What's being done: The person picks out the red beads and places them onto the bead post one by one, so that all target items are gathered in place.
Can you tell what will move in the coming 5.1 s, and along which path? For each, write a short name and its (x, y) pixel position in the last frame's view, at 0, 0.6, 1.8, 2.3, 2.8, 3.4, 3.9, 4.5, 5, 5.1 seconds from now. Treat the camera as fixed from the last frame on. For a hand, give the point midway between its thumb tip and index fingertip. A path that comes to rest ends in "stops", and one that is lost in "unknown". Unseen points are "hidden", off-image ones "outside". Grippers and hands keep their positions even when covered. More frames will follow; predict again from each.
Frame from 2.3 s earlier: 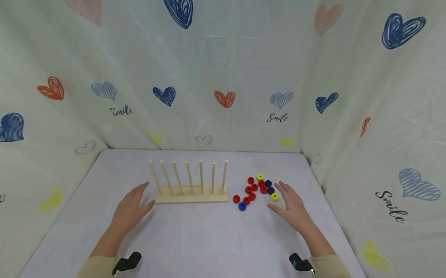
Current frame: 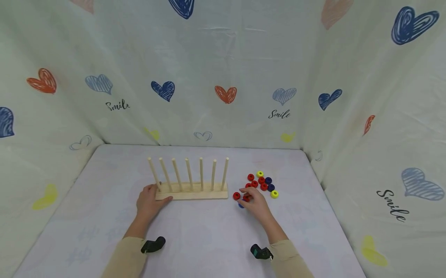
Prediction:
red bead: (236, 196) (236, 196) (237, 196) (237, 196) (237, 196) (238, 191) (239, 183) (240, 174) (238, 167) (237, 166)
right hand: (236, 197) (236, 198) (234, 199) (234, 199) (234, 198) (235, 192) (237, 183) (239, 174) (236, 168) (235, 167)

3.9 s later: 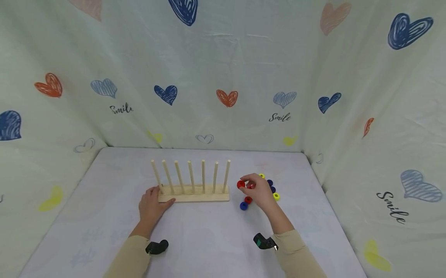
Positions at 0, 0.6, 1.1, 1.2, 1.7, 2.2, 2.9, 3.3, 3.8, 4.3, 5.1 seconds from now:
red bead: (240, 185) (242, 176) (240, 169) (239, 168) (236, 164) (234, 161) (231, 160) (230, 159) (230, 161) stops
right hand: (238, 185) (240, 176) (237, 170) (237, 169) (233, 164) (230, 161) (228, 160) (227, 160) (226, 161) stops

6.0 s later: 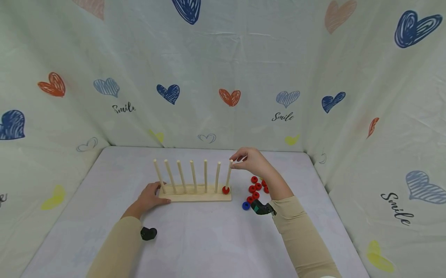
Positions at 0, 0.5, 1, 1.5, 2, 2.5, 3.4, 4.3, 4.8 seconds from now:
right hand: (228, 165) (231, 168) (235, 175) (238, 183) (242, 191) (245, 196) (246, 202) stops

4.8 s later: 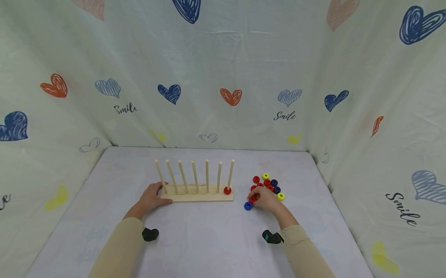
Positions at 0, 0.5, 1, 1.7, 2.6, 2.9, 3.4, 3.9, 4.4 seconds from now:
red bead: (252, 200) (252, 199) (253, 197) (253, 193) (251, 184) (250, 181) (247, 174) (245, 169) (242, 167)
right hand: (248, 204) (249, 203) (250, 200) (250, 193) (247, 184) (246, 180) (242, 175) (239, 170) (236, 168)

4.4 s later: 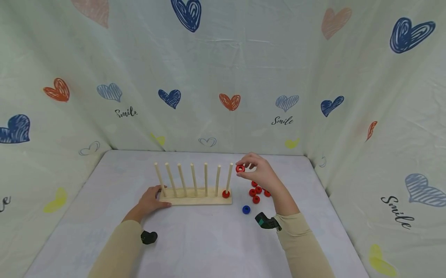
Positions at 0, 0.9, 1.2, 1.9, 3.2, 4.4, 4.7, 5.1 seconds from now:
red bead: (240, 169) (234, 164) (232, 164) (232, 163) (231, 166) (227, 191) stops
right hand: (235, 170) (228, 166) (227, 165) (226, 165) (227, 168) (227, 169) (229, 169) (232, 172)

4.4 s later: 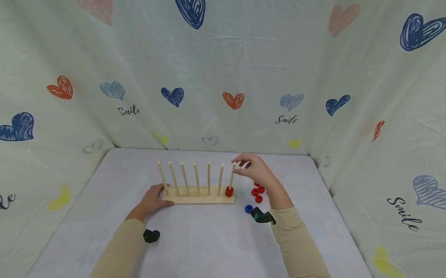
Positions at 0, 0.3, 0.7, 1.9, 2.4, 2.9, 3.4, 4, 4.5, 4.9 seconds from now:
right hand: (230, 168) (232, 169) (235, 172) (244, 184) (246, 189) (249, 194) (251, 197) (255, 199) (257, 201) (258, 202)

